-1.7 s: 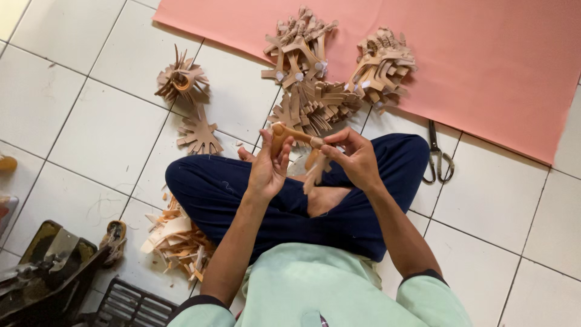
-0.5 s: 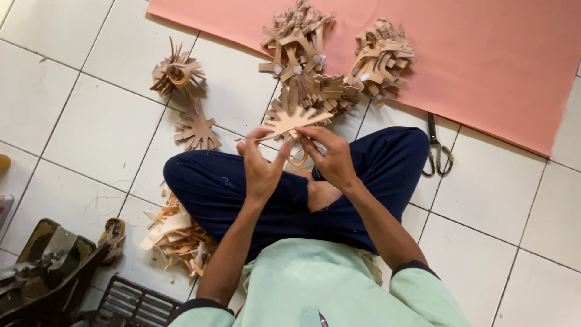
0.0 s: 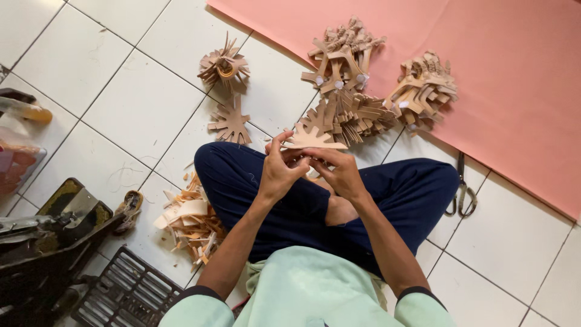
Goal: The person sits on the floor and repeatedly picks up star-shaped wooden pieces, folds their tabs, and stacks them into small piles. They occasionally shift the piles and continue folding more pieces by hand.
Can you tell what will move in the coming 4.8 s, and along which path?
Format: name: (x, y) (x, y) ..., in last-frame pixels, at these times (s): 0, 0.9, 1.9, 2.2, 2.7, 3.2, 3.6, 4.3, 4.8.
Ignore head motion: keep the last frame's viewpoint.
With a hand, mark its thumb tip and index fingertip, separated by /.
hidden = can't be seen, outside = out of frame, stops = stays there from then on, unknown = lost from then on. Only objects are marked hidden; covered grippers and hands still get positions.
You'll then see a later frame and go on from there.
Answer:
tan star-shaped piece with looped strap: (310, 145) (226, 59) stops
tan braided T-shaped strap: hidden hidden hidden hidden (340, 53) (355, 54) (361, 109) (331, 176) (374, 189)
left hand: (307, 163)/(291, 134) (218, 58)/(191, 53) (250, 86)/(246, 76) (319, 117)/(321, 110) (344, 53)/(345, 45) (353, 68)/(352, 62) (336, 114)/(335, 100) (316, 164)/(317, 157) (329, 127)/(326, 122)
right hand: (310, 163)/(307, 149) (308, 170)/(307, 157) (320, 135)/(318, 115) (331, 148)/(334, 138) (327, 148)/(328, 140) (349, 122)/(358, 111) (345, 125)/(350, 106) (318, 172)/(318, 161) (375, 162)/(373, 157)

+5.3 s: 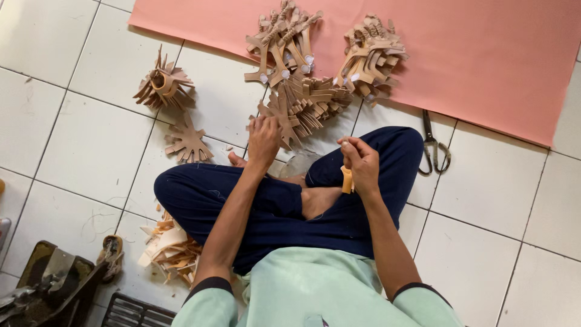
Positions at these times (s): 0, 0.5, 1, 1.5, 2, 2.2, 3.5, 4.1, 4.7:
tan braided T-shaped strap: (347, 174) (349, 163) (338, 157) (329, 150) (333, 151) (331, 150) (335, 152) (323, 156) hidden
bunch of tan star-shaped cutouts: (281, 121) (274, 124) (274, 127) (271, 130) (274, 135) (274, 138) (270, 139) (287, 123) (279, 124)
flat tan star-shaped cutout: hidden hidden hidden hidden hidden hidden (255, 146) (189, 140) (187, 142)
left hand: (286, 123)/(279, 116) (275, 131)/(280, 117) (280, 134)/(279, 126) (275, 129)/(249, 109) (268, 129)/(248, 116) (275, 132)/(256, 123) (252, 130)/(250, 127) (188, 131)/(166, 121) (275, 156)/(269, 144)
right hand: (345, 144)/(339, 143) (349, 127)/(341, 125) (307, 118)/(308, 112) (277, 127)/(284, 118) (291, 123)/(293, 114) (286, 127)/(285, 117) (286, 132)/(287, 124) (307, 114)/(306, 112) (291, 125)/(300, 112)

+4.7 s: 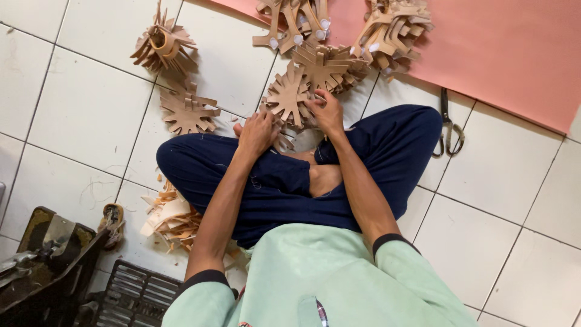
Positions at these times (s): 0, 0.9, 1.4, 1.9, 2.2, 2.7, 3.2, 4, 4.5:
tan braided T-shaped strap: hidden hidden (341, 126) (329, 114) (329, 121) (317, 125) (334, 163) (327, 171) (345, 145)
flat tan star-shaped cutout: (275, 134) (194, 112) (190, 111) stops
flat tan star-shaped cutout: hidden hidden (290, 123) (295, 146) (295, 150) (294, 143) (297, 161) (291, 170) (294, 179)
left hand: (281, 129)/(275, 117) (206, 92)/(189, 84) (286, 118)/(287, 106) (282, 136)/(285, 128) (283, 140)/(286, 132) (283, 127)/(285, 109) (288, 143)/(297, 134) (290, 153)/(291, 148) (295, 160)/(292, 153)
right hand: (301, 97)/(311, 84) (303, 92)/(308, 80) (292, 114)/(294, 105) (290, 131)/(295, 117) (292, 142)/(291, 126) (313, 115)/(308, 113) (303, 142)/(296, 144) (296, 150)/(295, 148) (300, 161)/(300, 149)

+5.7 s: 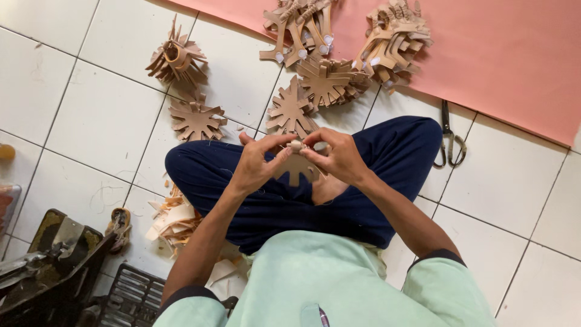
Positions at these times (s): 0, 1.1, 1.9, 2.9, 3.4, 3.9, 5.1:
tan braided T-shaped strap: (313, 153) (318, 162) (304, 159) (329, 128) (321, 139) (319, 117) (326, 129)
flat tan star-shaped cutout: (297, 163) (301, 175) (292, 181) (315, 155) (321, 169) (354, 151) (313, 132)
left hand: (291, 151)/(293, 137) (294, 156)/(293, 151) (276, 145)/(280, 141) (314, 125)/(315, 118) (312, 126)/(320, 98) (292, 115)/(304, 112) (329, 147)/(300, 116)
right hand: (302, 153)/(304, 143) (302, 157)/(298, 150) (301, 161)/(301, 154) (327, 139)/(329, 118) (330, 155)/(324, 140) (358, 141)/(352, 123) (335, 121)/(331, 108)

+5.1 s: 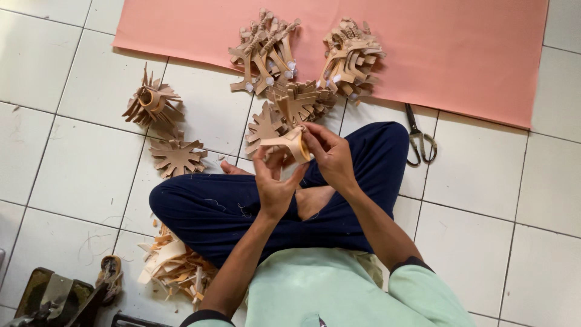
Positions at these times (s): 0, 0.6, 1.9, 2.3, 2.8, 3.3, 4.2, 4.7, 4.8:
tan braided T-shaped strap: (298, 146) (219, 130) (143, 99) stops
flat tan star-shaped cutout: (286, 151) (206, 111) (154, 96) stops
tan braided T-shaped strap: hidden hidden (232, 65) (308, 132) (319, 157) (267, 187) (334, 183) (317, 171) (313, 174)
flat tan star-shaped cutout: hidden (266, 132) (266, 132) (266, 132) (266, 132) (266, 132) (268, 130) (282, 167) (287, 173)
left hand: (302, 162)/(271, 138) (207, 127)/(206, 121) (252, 73)/(246, 76) (284, 139)/(286, 132) (275, 160)/(268, 151) (263, 191)/(261, 178) (266, 123)/(260, 123) (268, 155)/(265, 135) (273, 160)/(273, 142)
right hand: (305, 138)/(299, 126) (285, 155)/(284, 138) (284, 142)/(286, 131) (304, 141)/(299, 123) (282, 165)/(279, 145) (269, 194)/(264, 180) (338, 153)/(332, 154) (299, 143)/(292, 143) (294, 149)/(287, 154)

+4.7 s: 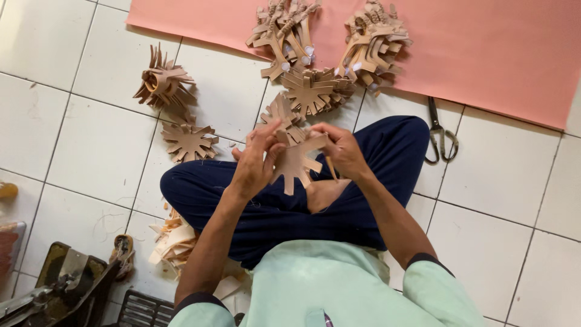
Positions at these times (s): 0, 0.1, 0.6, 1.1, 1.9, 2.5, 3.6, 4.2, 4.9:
tan braided T-shaped strap: (330, 165) (326, 169) (332, 192) (333, 190) (326, 193) (298, 162) (290, 160) (299, 165) (292, 164)
flat tan star-shaped cutout: (294, 160) (299, 166) (302, 190) (302, 188) (297, 183) (291, 183) (288, 179) (287, 183) (286, 172)
left hand: (280, 146)/(279, 126) (286, 152)/(287, 134) (290, 172)/(296, 164) (294, 171)/(290, 161) (290, 167)/(289, 155) (288, 169)/(286, 154) (276, 163)/(276, 153) (282, 170)/(281, 157) (278, 165)/(276, 157)
right hand: (313, 135)/(306, 135) (308, 142)/(300, 146) (304, 169)/(303, 174) (305, 164)/(303, 169) (299, 174)/(299, 166) (297, 171)/(298, 164) (293, 165)/(294, 153) (296, 170)/(292, 162) (288, 176)/(283, 153)

